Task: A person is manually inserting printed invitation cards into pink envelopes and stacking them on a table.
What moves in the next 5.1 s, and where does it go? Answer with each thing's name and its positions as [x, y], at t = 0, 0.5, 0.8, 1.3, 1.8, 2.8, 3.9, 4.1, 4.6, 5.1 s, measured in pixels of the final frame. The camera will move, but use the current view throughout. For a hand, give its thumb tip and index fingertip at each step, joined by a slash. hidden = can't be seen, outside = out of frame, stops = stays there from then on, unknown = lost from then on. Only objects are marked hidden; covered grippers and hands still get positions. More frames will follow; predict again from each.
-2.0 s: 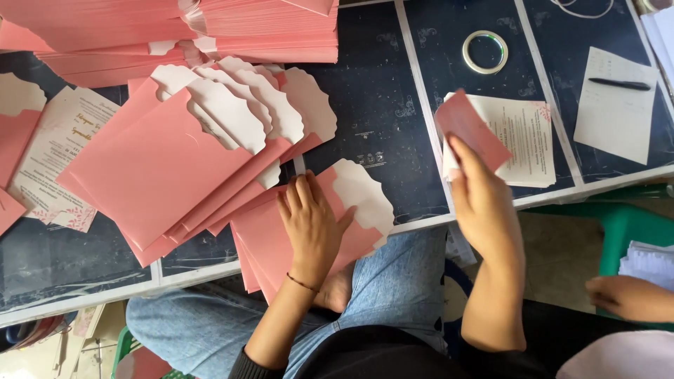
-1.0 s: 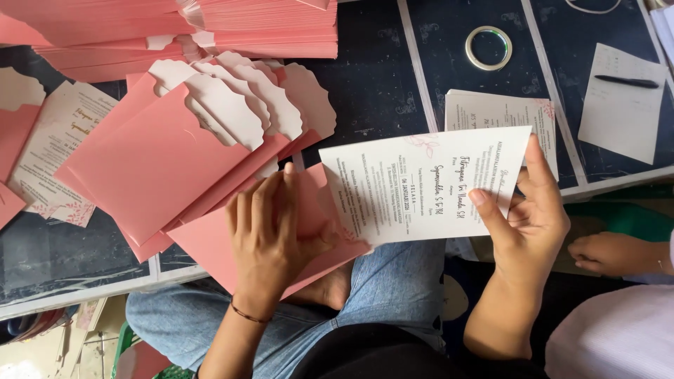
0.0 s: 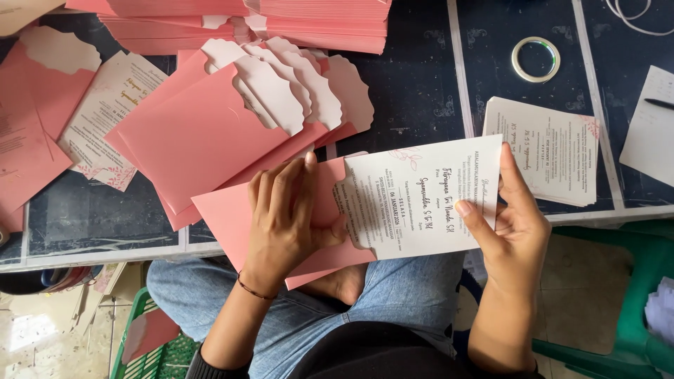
printed invitation card: [416, 200] [420, 203] [439, 187] [430, 182] hidden hidden hidden hidden hidden hidden
pink scalloped envelope: [286, 219] [308, 206] [314, 195] [349, 200] [236, 146] stops
stack of invitation cards: [542, 149] [542, 149] [542, 149] [542, 149] [542, 149] [555, 150] [551, 171] [537, 174] [548, 174] [542, 173]
left hand: [348, 211]/[312, 158] [324, 227]/[264, 167] [248, 208]/[249, 186] [291, 214]/[287, 223] [209, 181]/[172, 173] [315, 220]/[324, 211] [318, 217]/[323, 207] [326, 219]/[323, 203] [372, 215]/[327, 169] [475, 253]/[487, 217]
right hand: [460, 206]/[508, 152] [468, 215]/[518, 164] [469, 201]/[521, 152] [431, 213]/[445, 155] [553, 147]/[587, 100] [527, 148]/[520, 110] [535, 185]/[535, 186] [488, 250]/[511, 201] [480, 198]/[537, 170] [530, 184]/[578, 165]

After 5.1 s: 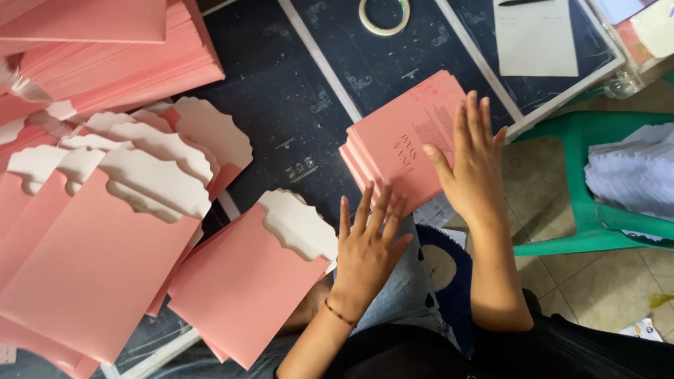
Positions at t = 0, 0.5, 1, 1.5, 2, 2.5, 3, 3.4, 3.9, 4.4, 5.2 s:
stack of invitation cards: [416, 145] [423, 140] [404, 158] stops
printed invitation card: hidden [425, 135] [472, 38] [439, 51] [446, 115] [384, 28] [389, 25] stops
printed invitation card: hidden hidden hidden hidden [415, 161] [415, 161] [427, 135] [445, 132] [399, 159] [287, 250] [256, 257]
pink scalloped envelope: [253, 276] [253, 276] [253, 276] [253, 276] [253, 276] [253, 276] [253, 276] [253, 272] [258, 299] [137, 360] [205, 274]
left hand: [407, 234]/[399, 198] [302, 236]/[252, 216] [270, 254]/[207, 240] [268, 251]/[205, 241] [269, 258]/[206, 239] [283, 255]/[214, 243] [262, 248]/[212, 241] [277, 243]/[218, 232] [304, 267]/[239, 237] [238, 286]/[149, 261] [151, 316]/[83, 296]
right hand: [424, 146]/[458, 106] [379, 205]/[404, 157] [540, 55]/[528, 46] [453, 82]/[444, 92] [464, 151]/[456, 147] [396, 78]/[411, 39] [404, 186]/[429, 139] [425, 191]/[409, 148] [486, 143]/[548, 71] [382, 198]/[398, 141] [326, 236]/[334, 166]

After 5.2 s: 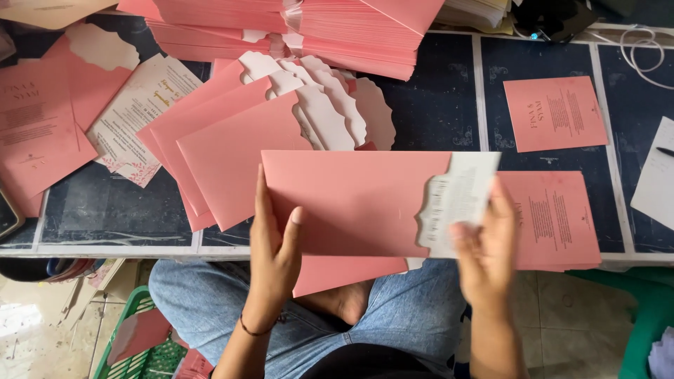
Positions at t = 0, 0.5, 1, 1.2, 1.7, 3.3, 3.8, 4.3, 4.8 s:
pink scalloped envelope: [363, 203] [260, 142] [241, 135] stops
printed invitation card: [542, 219] [542, 219] [539, 216] [542, 215] [541, 212] [593, 27] [564, 72] [504, 163] [448, 212]
pink scalloped envelope: [348, 274] [348, 274] [348, 274] [348, 274] [348, 274] [341, 223] [378, 225] [276, 237] [267, 239]
left hand: [302, 210]/[263, 167] [213, 196]/[208, 211] [358, 218]/[349, 186] [390, 229]/[358, 180] [382, 228]/[352, 187] [376, 214]/[353, 187] [416, 227]/[389, 186] [359, 215]/[317, 165] [342, 222]/[307, 177]
right hand: [452, 234]/[491, 186] [474, 212]/[515, 183] [486, 223]/[507, 201] [482, 228]/[499, 203] [509, 243]/[510, 209] [608, 58]/[627, 49] unknown

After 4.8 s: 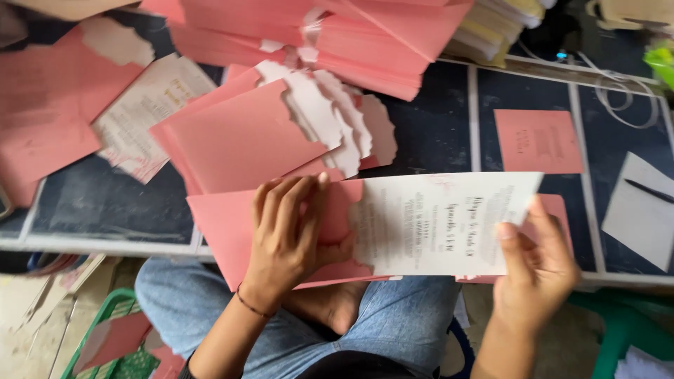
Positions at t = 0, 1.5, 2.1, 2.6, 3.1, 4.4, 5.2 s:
pink scalloped envelope: [290, 234] [246, 130] stops
printed invitation card: [518, 238] [518, 238] [523, 240] [571, 193] [654, 57] outside [446, 221]
pink scalloped envelope: [342, 246] [342, 246] [342, 246] [342, 246] [349, 241] [408, 275] [296, 226]
left hand: [352, 226]/[323, 180] [181, 143]/[132, 119] [377, 249]/[349, 195] [360, 221]/[350, 203] [390, 238]/[360, 196] [451, 255]/[425, 208] [359, 199]/[344, 162]
right hand: [500, 227]/[532, 204] [572, 100]/[585, 81] [471, 240]/[521, 228] [566, 214]/[575, 214] outside outside [486, 230]/[538, 193]

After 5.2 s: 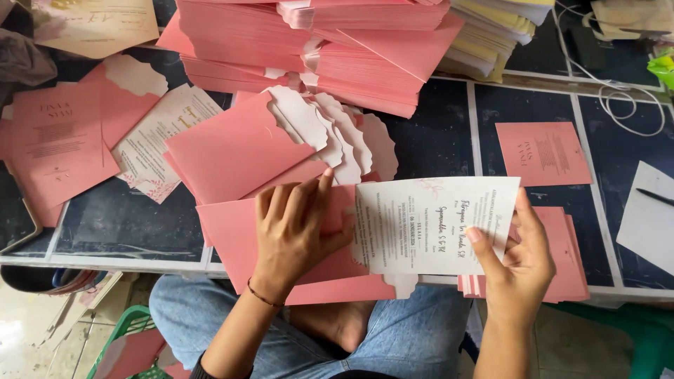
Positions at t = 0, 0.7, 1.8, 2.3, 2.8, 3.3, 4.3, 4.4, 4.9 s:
printed invitation card: [434, 226] [378, 241] hidden hidden hidden hidden hidden hidden hidden
pink scalloped envelope: [290, 234] [321, 244] [251, 174] stops
printed invitation card: [542, 241] [542, 241] [524, 250] outside [653, 36] [584, 88] [381, 243] [371, 245] [377, 208]
pink scalloped envelope: [342, 288] [342, 288] [342, 288] [342, 288] [342, 288] [361, 273] [287, 266] [295, 261] [314, 228]
left hand: [347, 206]/[329, 171] [387, 227]/[366, 182] [362, 221]/[363, 198] [375, 261]/[358, 216] [388, 263]/[350, 217] [390, 266]/[369, 224] [336, 244]/[303, 210] [348, 243]/[314, 206] [325, 229]/[276, 185]
right hand: [473, 234]/[521, 196] [395, 255]/[396, 231] [467, 252]/[502, 233] outside outside/[669, 45] unknown

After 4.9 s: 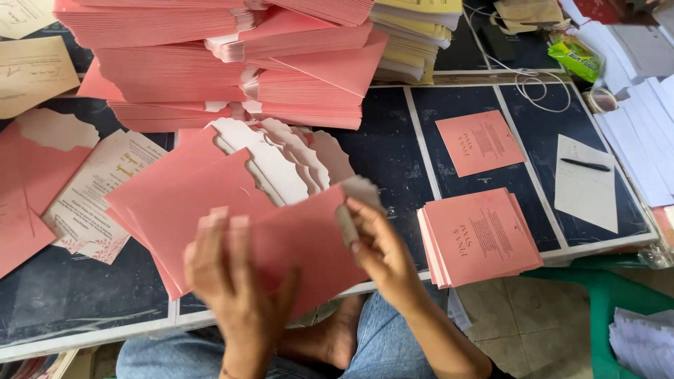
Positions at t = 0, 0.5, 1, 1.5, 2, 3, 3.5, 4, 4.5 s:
pink scalloped envelope: [290, 256] [204, 213] [222, 198] [222, 194] [222, 195] [239, 198] [252, 195] [281, 193] [279, 220]
pile of filled pink envelopes: [226, 189] [227, 202] [238, 194] [237, 194] [234, 198] [240, 203] [250, 201] [268, 198] [268, 214]
left hand: [301, 255]/[242, 222] [163, 237]/[117, 231] [181, 211]/[143, 229] [178, 203]/[139, 229] [186, 201]/[139, 220] [185, 200]/[159, 210] [185, 208]/[179, 216] [229, 209]/[180, 218] [231, 234]/[189, 211]
right hand: [351, 244]/[348, 204] [328, 161]/[341, 140] [329, 137]/[339, 142] [302, 137]/[325, 139] [300, 134]/[325, 132] [293, 155]/[323, 135] [317, 152]/[333, 140] [320, 170]/[334, 156] [338, 200]/[355, 177]

